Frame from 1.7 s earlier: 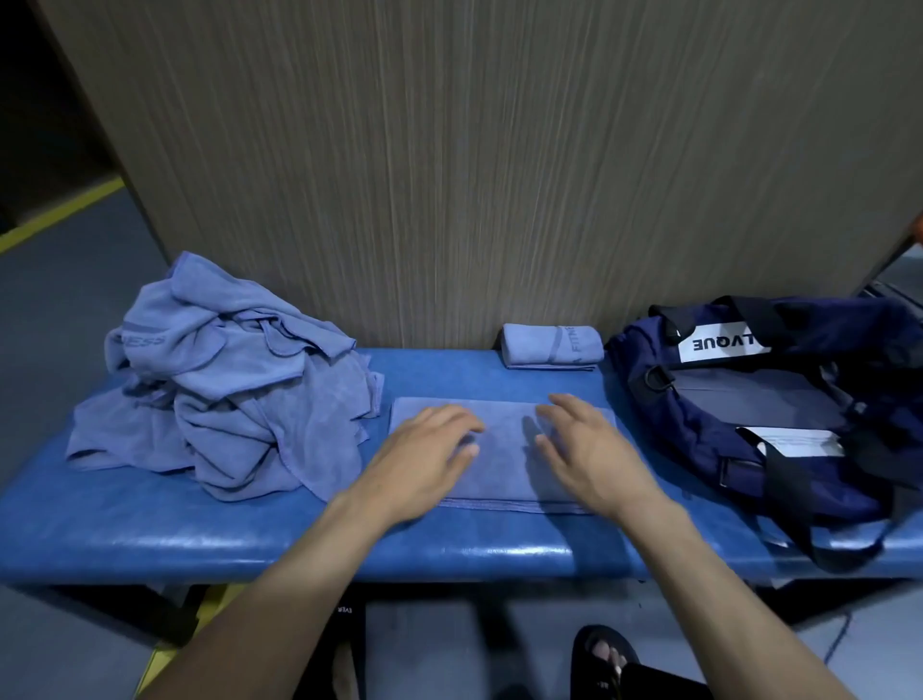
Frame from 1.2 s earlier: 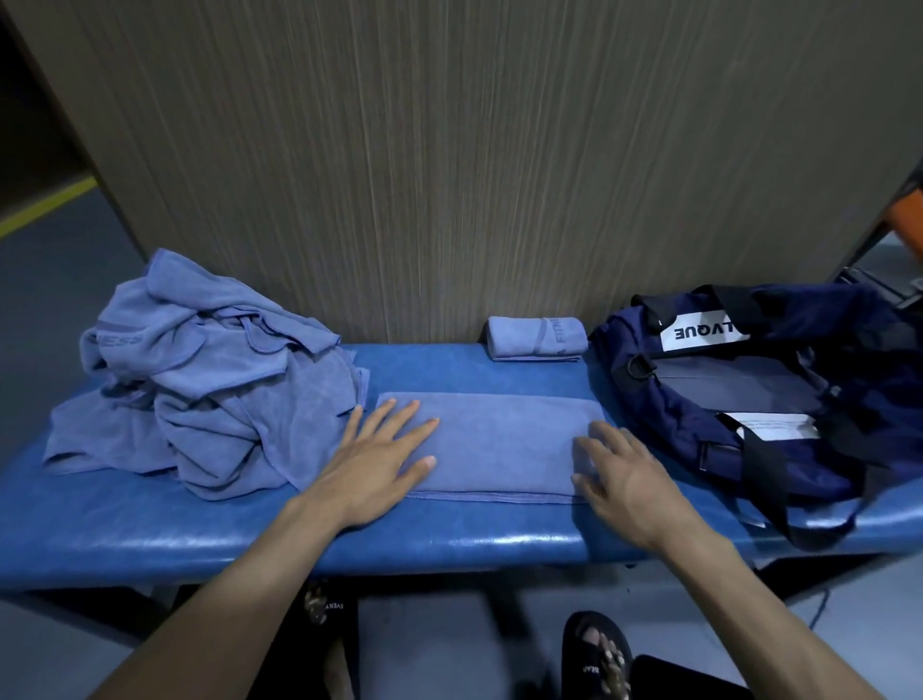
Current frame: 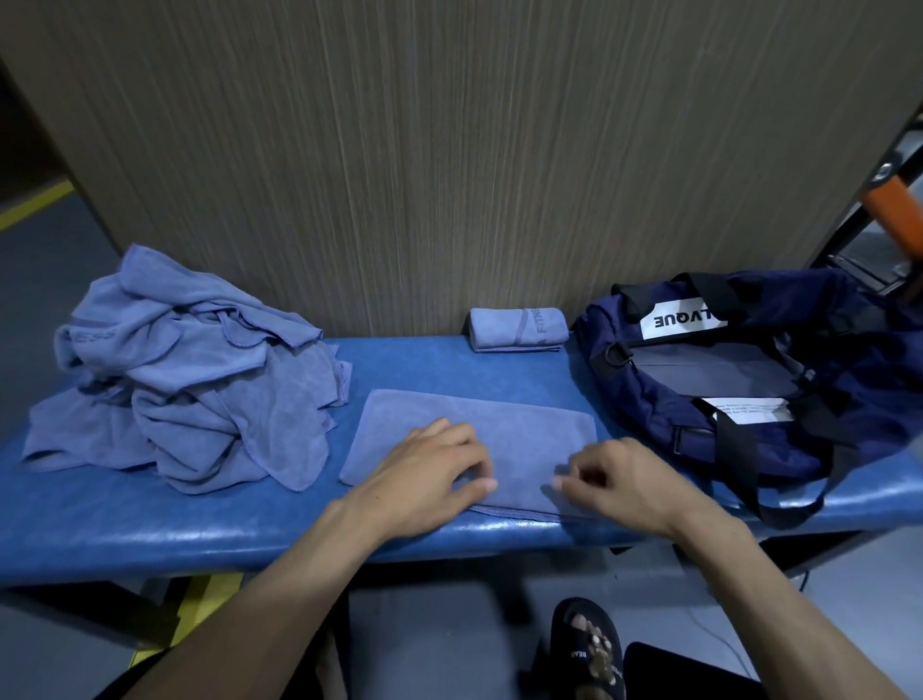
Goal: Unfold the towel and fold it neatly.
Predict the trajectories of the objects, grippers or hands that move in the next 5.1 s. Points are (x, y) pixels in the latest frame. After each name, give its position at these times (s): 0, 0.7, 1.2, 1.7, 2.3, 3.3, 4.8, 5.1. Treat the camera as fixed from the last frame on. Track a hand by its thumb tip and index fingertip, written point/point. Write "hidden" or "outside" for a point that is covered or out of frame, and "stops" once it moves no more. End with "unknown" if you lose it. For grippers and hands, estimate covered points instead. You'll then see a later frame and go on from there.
blue towel: (483, 452) (482, 461) (482, 457) (445, 410) (443, 425) (441, 447) (436, 431) (435, 429)
left hand: (496, 483)/(485, 478) (415, 411)/(407, 398) (393, 420)/(369, 424) (397, 327)/(406, 300) (466, 547)/(454, 471) (403, 541)/(434, 505) (395, 450)/(364, 489) (397, 458)/(380, 462)
right hand: (555, 484)/(593, 496) (553, 426)/(556, 413) (566, 432)/(577, 436) (517, 481)/(532, 459) (499, 474)/(526, 476) (513, 533)/(491, 508) (487, 434)/(508, 466) (487, 437)/(510, 465)

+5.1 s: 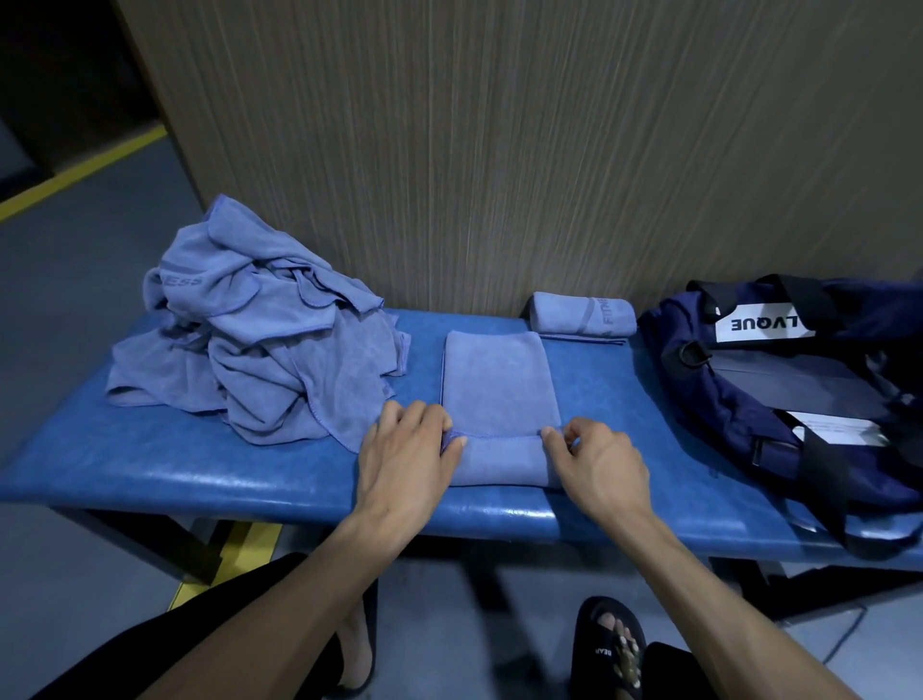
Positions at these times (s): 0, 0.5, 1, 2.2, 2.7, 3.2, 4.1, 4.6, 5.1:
blue towel: (499, 410) (498, 411) (500, 408) (501, 427) (497, 426) (497, 423) (495, 422) (500, 418) (510, 443)
left hand: (458, 434)/(440, 435) (460, 471)/(475, 446) (453, 476)/(477, 442) (449, 422)/(447, 423) (463, 426)/(449, 418) (456, 424)/(452, 405) (474, 478)/(477, 420) (458, 449)/(470, 413) (462, 412)/(442, 437)
right hand: (550, 424)/(570, 456) (561, 454)/(554, 447) (560, 485)/(540, 451) (554, 430)/(563, 452) (552, 422)/(566, 444) (554, 407)/(568, 425) (513, 483)/(519, 408) (553, 466)/(533, 432) (549, 426)/(566, 454)

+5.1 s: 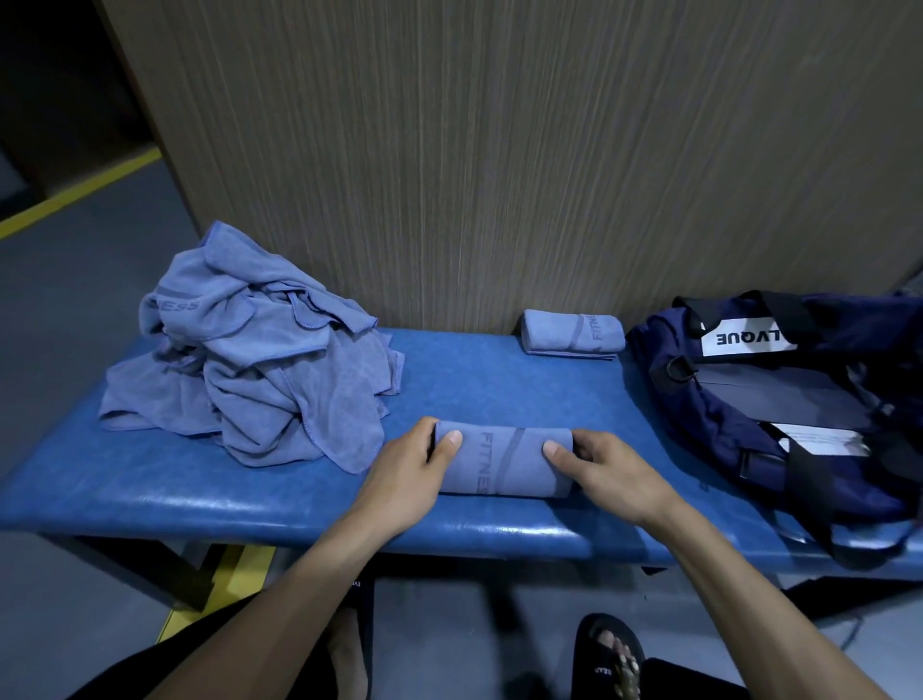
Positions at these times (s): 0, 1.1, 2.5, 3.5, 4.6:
blue towel: (503, 460) (506, 466) (549, 490) (568, 302) (581, 305)
left hand: (456, 430)/(436, 455) (472, 421)/(450, 439) (558, 494)/(536, 468) (537, 321)/(529, 317) (548, 305)/(530, 306)
right hand: (541, 442)/(558, 470) (550, 436)/(558, 450) (571, 491)/(559, 440) (572, 307)/(567, 302) (609, 316)/(647, 286)

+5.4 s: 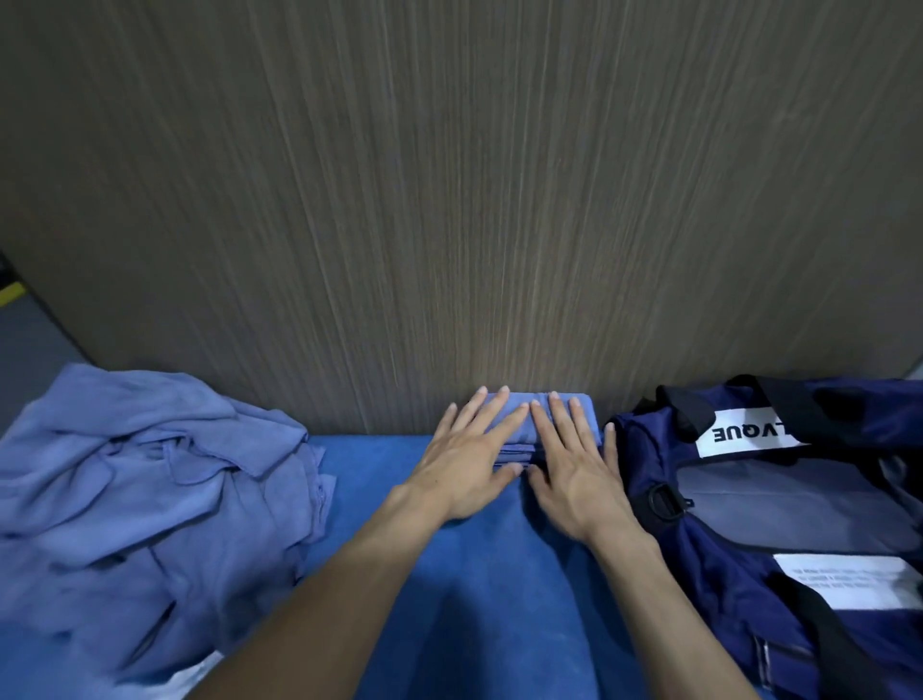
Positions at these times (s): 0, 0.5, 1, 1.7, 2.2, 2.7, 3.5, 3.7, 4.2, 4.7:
blue towel: (528, 416) (520, 434) stops
blue towel: (130, 430) (130, 430) (130, 430) (158, 412) (146, 361) (159, 389) (26, 302) (167, 388) (250, 607) (379, 573)
left hand: (518, 459)/(521, 398) (249, 468)/(264, 444) (182, 453)/(176, 432) (226, 432)/(241, 435) (0, 321)/(61, 297) (20, 454)/outside unknown
right hand: (535, 458)/(543, 395) (432, 524)/(427, 452) (339, 643)/(348, 547) (328, 625)/(338, 537) (246, 635)/(243, 542) (148, 590)/(180, 502) outside outside unknown

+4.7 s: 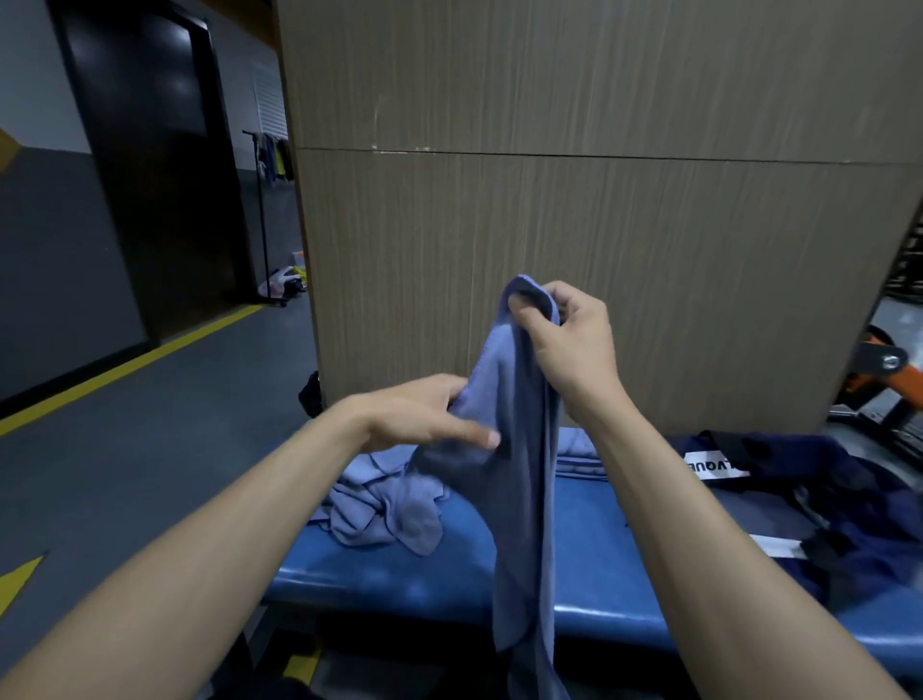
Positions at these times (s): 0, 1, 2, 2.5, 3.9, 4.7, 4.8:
blue towel: (516, 462) (511, 450) (523, 472) (515, 572) (524, 566) (526, 543) (525, 540)
left hand: (499, 438)/(497, 429) (420, 282)/(432, 295) (422, 362)/(423, 395) (431, 548)/(423, 563) (462, 501)/(461, 501) (456, 491)/(457, 491) (458, 486)/(452, 487)
right hand: (518, 296)/(522, 319) (628, 279)/(610, 293) (618, 367)/(629, 401) (596, 546)/(612, 570) (569, 492)/(577, 503) (592, 463)/(591, 467) (596, 463)/(595, 466)

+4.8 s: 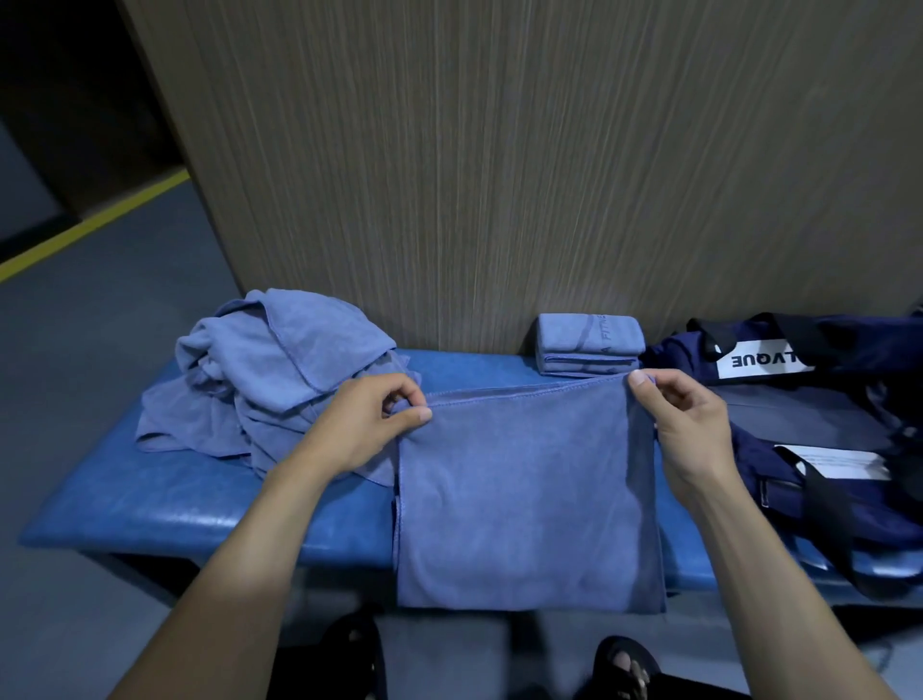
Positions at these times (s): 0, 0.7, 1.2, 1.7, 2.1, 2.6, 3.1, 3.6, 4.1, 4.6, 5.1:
blue towel: (526, 498) (538, 488) (530, 477) (518, 478) (525, 401) (537, 390) (517, 452) (516, 488) (518, 490) (516, 495) (515, 500)
left hand: (427, 411)/(418, 414) (425, 379)/(418, 380) (412, 363)/(422, 356) (408, 354)/(405, 358) (388, 310)/(395, 301) (349, 268)/(360, 267) (409, 354)/(425, 349) (382, 477)/(402, 473) (402, 513)/(398, 500) (395, 534)/(393, 519) (396, 517)/(391, 510)
right hand: (633, 375)/(631, 379) (662, 375)/(671, 388) (682, 375)/(675, 367) (667, 390)/(673, 396) (704, 316)/(706, 317) (792, 259)/(777, 254) (645, 374)/(633, 366) (659, 507)/(645, 503) (660, 529)/(648, 519) (655, 561)/(653, 545) (662, 550)/(662, 537)

